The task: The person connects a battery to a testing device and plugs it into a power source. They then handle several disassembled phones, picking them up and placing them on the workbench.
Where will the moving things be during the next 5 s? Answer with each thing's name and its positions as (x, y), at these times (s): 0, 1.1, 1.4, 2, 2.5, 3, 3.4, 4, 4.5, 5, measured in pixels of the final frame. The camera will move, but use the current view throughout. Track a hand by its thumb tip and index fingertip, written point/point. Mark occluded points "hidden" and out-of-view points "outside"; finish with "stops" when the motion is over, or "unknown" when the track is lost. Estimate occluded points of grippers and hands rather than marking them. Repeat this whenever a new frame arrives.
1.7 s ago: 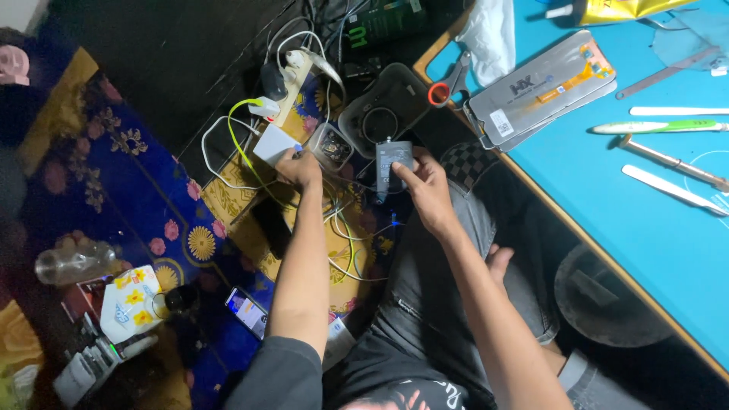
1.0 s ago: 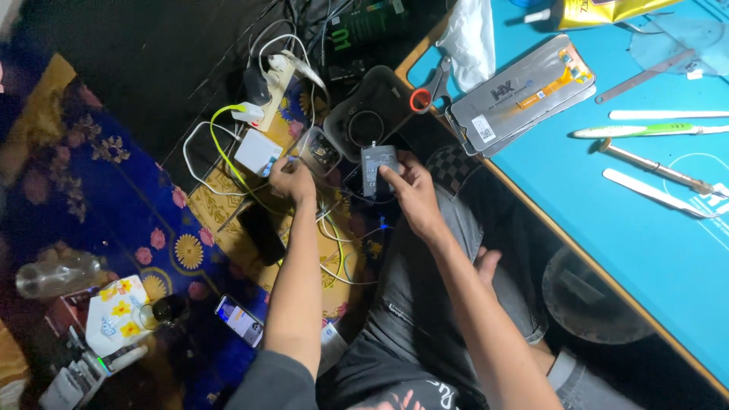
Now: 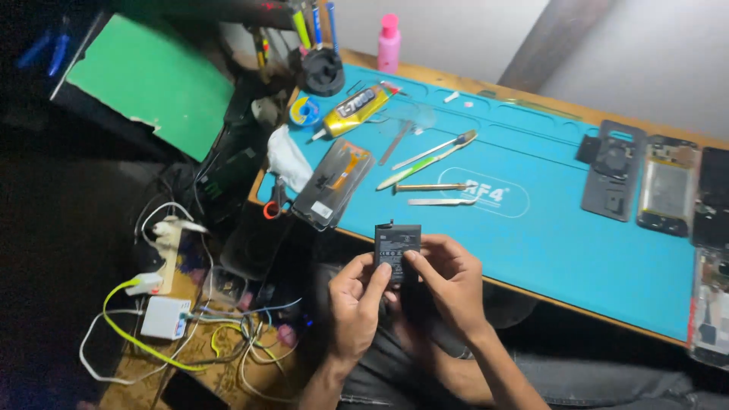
black phone battery: (398, 251) (547, 218) (553, 220) (566, 217) (561, 211) (561, 210) (560, 210) (564, 211) (557, 212) (575, 140)
left hand: (388, 272)/(395, 261) (544, 249)/(547, 209) (547, 244)/(551, 204) (595, 275)/(599, 224) (592, 272)/(601, 220) (587, 264)/(601, 210) (586, 264)/(600, 220) (587, 259)/(605, 215) (583, 251)/(581, 199) (581, 240)/(573, 203)
right hand: (411, 262)/(412, 244) (584, 230)/(584, 218) (589, 229)/(587, 217) (592, 225)/(592, 214) (589, 223)/(590, 211) (589, 222)/(592, 210) (592, 222)/(592, 210) (596, 223)/(596, 211) (591, 223)/(594, 210) (601, 145)/(606, 141)

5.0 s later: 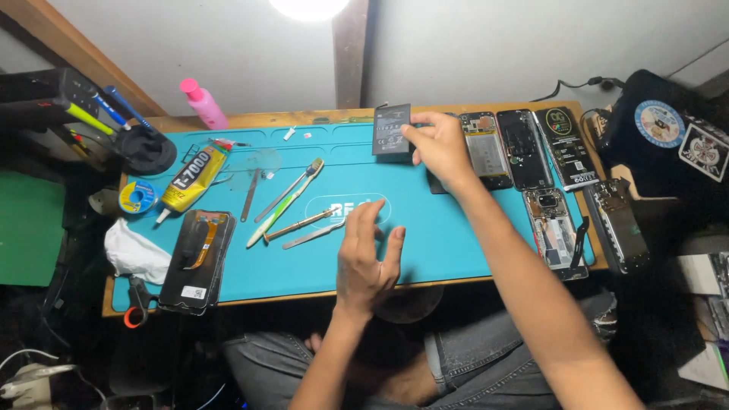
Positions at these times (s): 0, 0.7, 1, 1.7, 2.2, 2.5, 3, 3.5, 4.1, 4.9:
opened phone with empty battery bay: (556, 233) (556, 233) (556, 233) (557, 229) (527, 227) (464, 224) (436, 238) (434, 238) (438, 231) (435, 230)
left hand: (402, 227)/(384, 197) (396, 225)/(386, 219) (392, 225)/(386, 221) (405, 224)/(404, 226) (405, 222)/(401, 222) (402, 222)/(396, 219) (404, 226)/(392, 209) (407, 227)/(392, 211) stops
right hand: (405, 129)/(412, 122) (410, 121)/(414, 111) (476, 152)/(481, 136) (538, 251)/(584, 219) (556, 233)/(530, 219) (502, 223)/(462, 214) (467, 232)/(433, 229) (464, 244)/(434, 221) (466, 227)/(436, 214) (466, 222)/(435, 218)

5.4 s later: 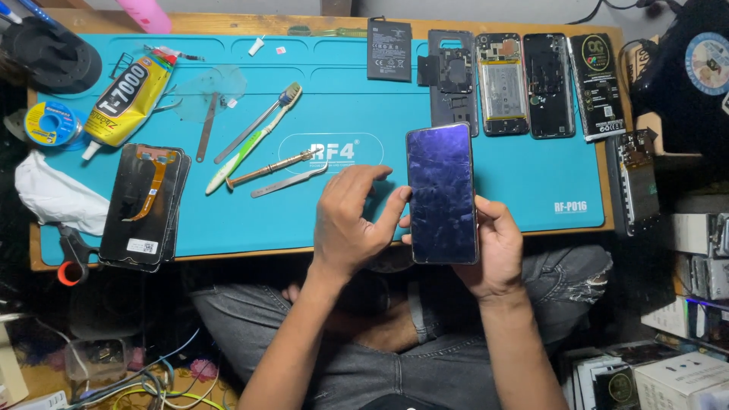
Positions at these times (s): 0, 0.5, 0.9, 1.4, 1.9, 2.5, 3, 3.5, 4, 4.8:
opened phone with empty battery bay: (442, 194) (435, 179) (413, 179) (417, 181) (418, 183) (420, 179) (444, 146) (454, 79) (438, 85) (460, 96)
silver curved tweezers: (288, 182) (288, 182) (288, 182) (288, 182) (288, 182) (288, 182) (288, 182) (288, 182) (288, 182) (319, 184)
brass screwdriver: (272, 169) (272, 169) (272, 169) (272, 169) (272, 169) (272, 169) (272, 169) (272, 169) (272, 169) (300, 176)
left hand: (406, 189)/(390, 173) (423, 222)/(410, 169) (402, 208)/(399, 172) (406, 198)/(396, 165) (406, 196)/(397, 165) (379, 190)/(400, 167) (367, 204)/(394, 176) (366, 201)/(377, 183) (380, 200)/(381, 182) (310, 201)/(308, 179)
right hand: (479, 193)/(442, 180) (429, 205)/(447, 155) (456, 161)/(431, 143) (428, 174)/(431, 141) (432, 174)/(433, 139) (388, 206)/(443, 120) (415, 174)/(460, 114) (430, 94)/(474, 50) (424, 104)/(463, 55) (526, 140)/(527, 141)

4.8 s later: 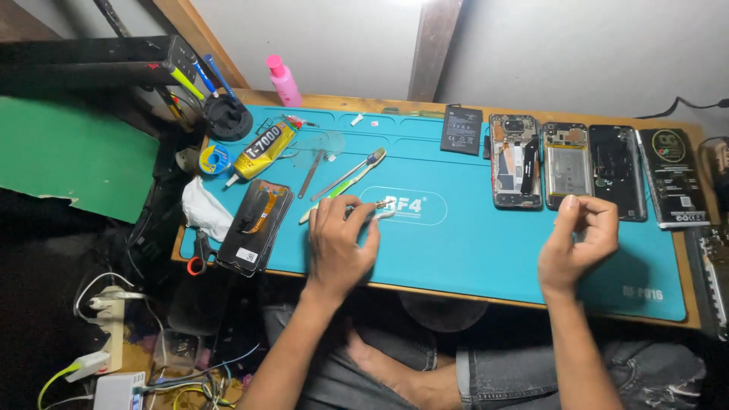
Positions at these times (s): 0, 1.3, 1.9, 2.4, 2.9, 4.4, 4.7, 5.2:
silver curved tweezers: (380, 215) (359, 179) (351, 181) hidden hidden hidden hidden hidden
brass screwdriver: (367, 206) (352, 178) (347, 182) hidden hidden hidden hidden hidden
green and white toothbrush: (343, 186) (332, 183) (326, 186) hidden hidden hidden hidden hidden
left hand: (371, 224)/(373, 206) (367, 196)/(366, 194) (365, 199)/(366, 195) (330, 173)/(332, 161) (545, 364)/(570, 347) outside stops
right hand: (571, 201)/(572, 203) (573, 203)/(546, 230) (549, 217)/(550, 215) outside outside/(653, 406) (603, 399)/(636, 398) (599, 400)/(643, 403) (589, 396)/(632, 397)

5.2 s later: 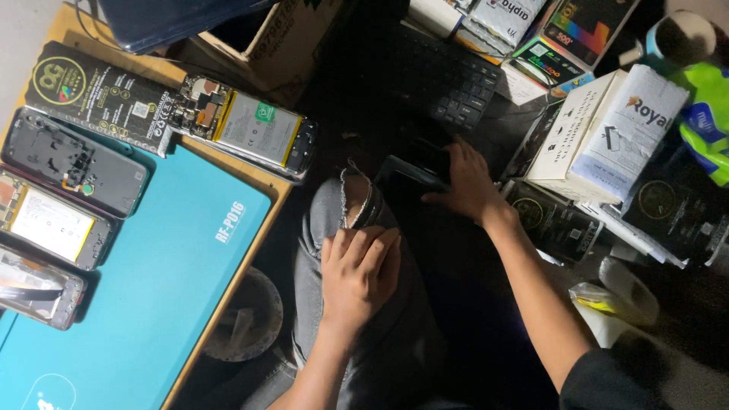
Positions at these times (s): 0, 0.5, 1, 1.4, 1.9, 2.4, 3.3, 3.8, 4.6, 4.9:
left hand: (397, 234)/(397, 238) (397, 233)/(397, 235) (406, 250)/(398, 238) (408, 256)/(398, 237) (412, 256)/(396, 230) (412, 255)/(393, 231) (411, 251)/(394, 234) (411, 260)/(394, 234) (403, 253)/(388, 237) (404, 254)/(388, 238)
right hand: (421, 202)/(446, 151) (425, 201)/(436, 132) (420, 210)/(430, 163) (444, 188)/(434, 159) (436, 173)/(443, 138) (425, 164)/(433, 142) (412, 184)/(409, 172) (414, 203)/(412, 175) (447, 146)/(449, 130) (436, 175)/(433, 138)

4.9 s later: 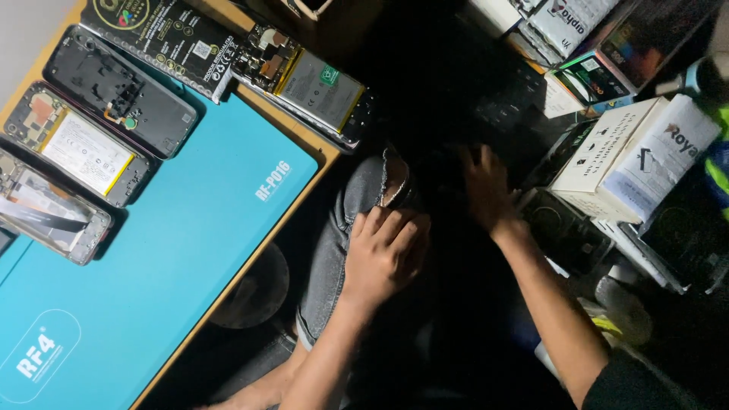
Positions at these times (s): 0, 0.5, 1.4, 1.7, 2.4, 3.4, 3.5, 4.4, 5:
blue phone with shattered screen: hidden hidden (338, 327) outside outside outside outside outside outside
teal-green phone: hidden hidden (326, 287) (200, 405) outside outside outside outside outside
stack of dark phones: hidden hidden (324, 308) outside outside (248, 372) (244, 376) (266, 397) (286, 380)
left hand: (434, 244)/(420, 227) (435, 248)/(423, 229) (331, 407)/(279, 325) outside outside outside outside outside outside
right hand: (455, 182)/(458, 146) (449, 184)/(450, 160) (344, 335)/(338, 296) outside/(219, 397) outside (252, 409)/(238, 392) outside/(234, 395) outside/(245, 390) (292, 394)/(282, 397)

